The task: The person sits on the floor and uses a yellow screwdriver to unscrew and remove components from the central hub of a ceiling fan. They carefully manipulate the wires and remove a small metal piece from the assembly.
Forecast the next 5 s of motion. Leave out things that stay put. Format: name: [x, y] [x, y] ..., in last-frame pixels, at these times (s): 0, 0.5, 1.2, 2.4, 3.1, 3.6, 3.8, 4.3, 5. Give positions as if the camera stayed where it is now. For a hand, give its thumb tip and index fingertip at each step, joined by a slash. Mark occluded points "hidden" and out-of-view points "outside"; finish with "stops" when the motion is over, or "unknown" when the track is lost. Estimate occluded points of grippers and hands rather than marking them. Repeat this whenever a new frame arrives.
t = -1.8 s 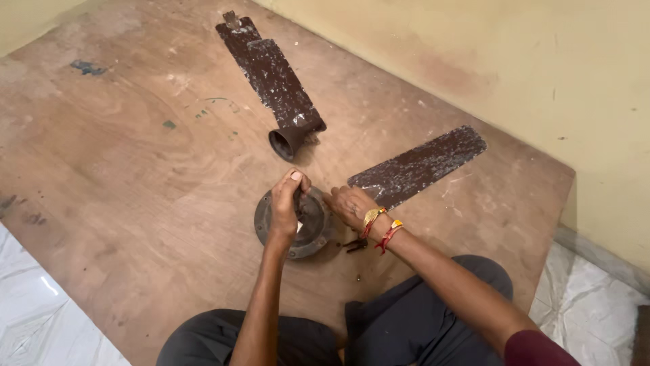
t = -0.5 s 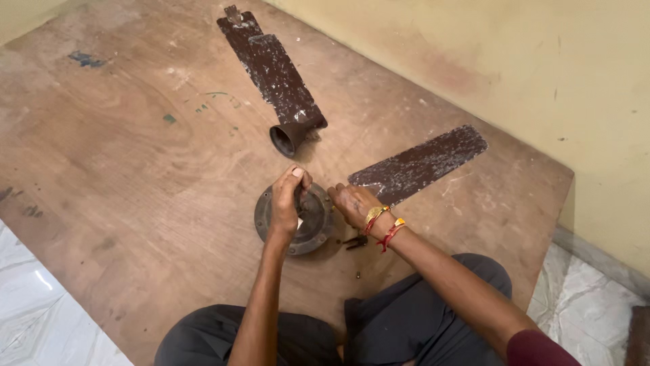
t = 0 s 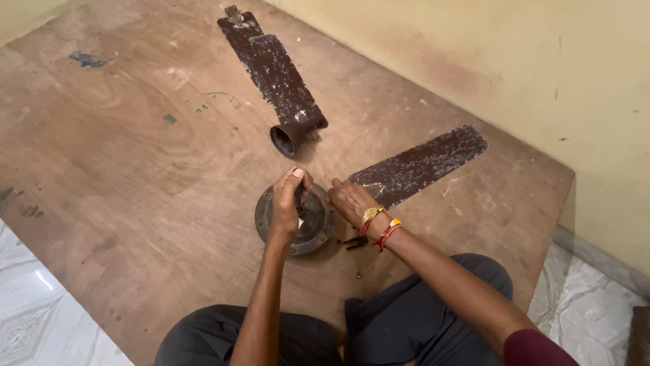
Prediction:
right hand: [332, 197]/[338, 198] [345, 205]/[333, 193] [337, 204]/[335, 199] [342, 203]/[329, 192] [333, 198]/[336, 197] [337, 199]/[338, 199] [340, 200]/[338, 197] [337, 201]/[340, 199] [335, 205]/[339, 199]

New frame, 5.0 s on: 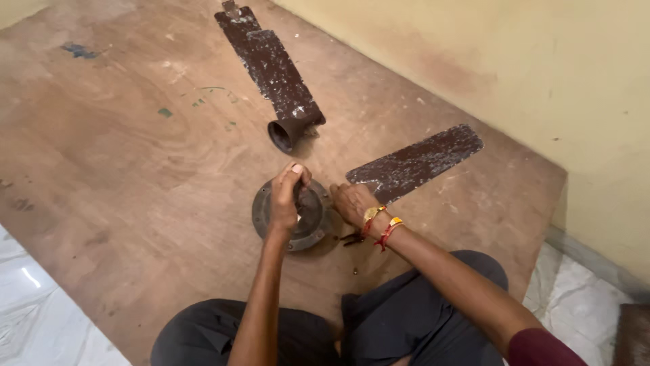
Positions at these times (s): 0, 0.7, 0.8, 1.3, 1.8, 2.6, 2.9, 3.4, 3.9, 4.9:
left hand: [296, 166]/[303, 182] [295, 166]/[303, 182] [295, 167]/[303, 182] [292, 169]/[301, 183] [283, 168]/[294, 183] [283, 162]/[292, 180] [290, 157]/[297, 175] [291, 148]/[294, 168] stops

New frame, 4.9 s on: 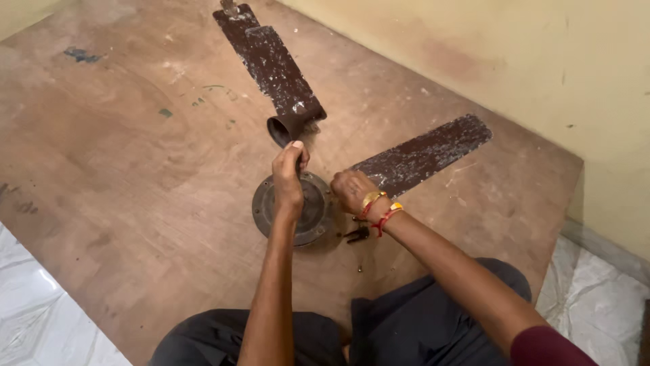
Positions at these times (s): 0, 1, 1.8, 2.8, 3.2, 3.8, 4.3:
right hand: [341, 196]/[341, 192] [347, 179]/[340, 176] [333, 178]/[334, 178] [341, 181]/[338, 175] [343, 181]/[339, 178] [337, 183]/[332, 178] [335, 179]/[334, 180]

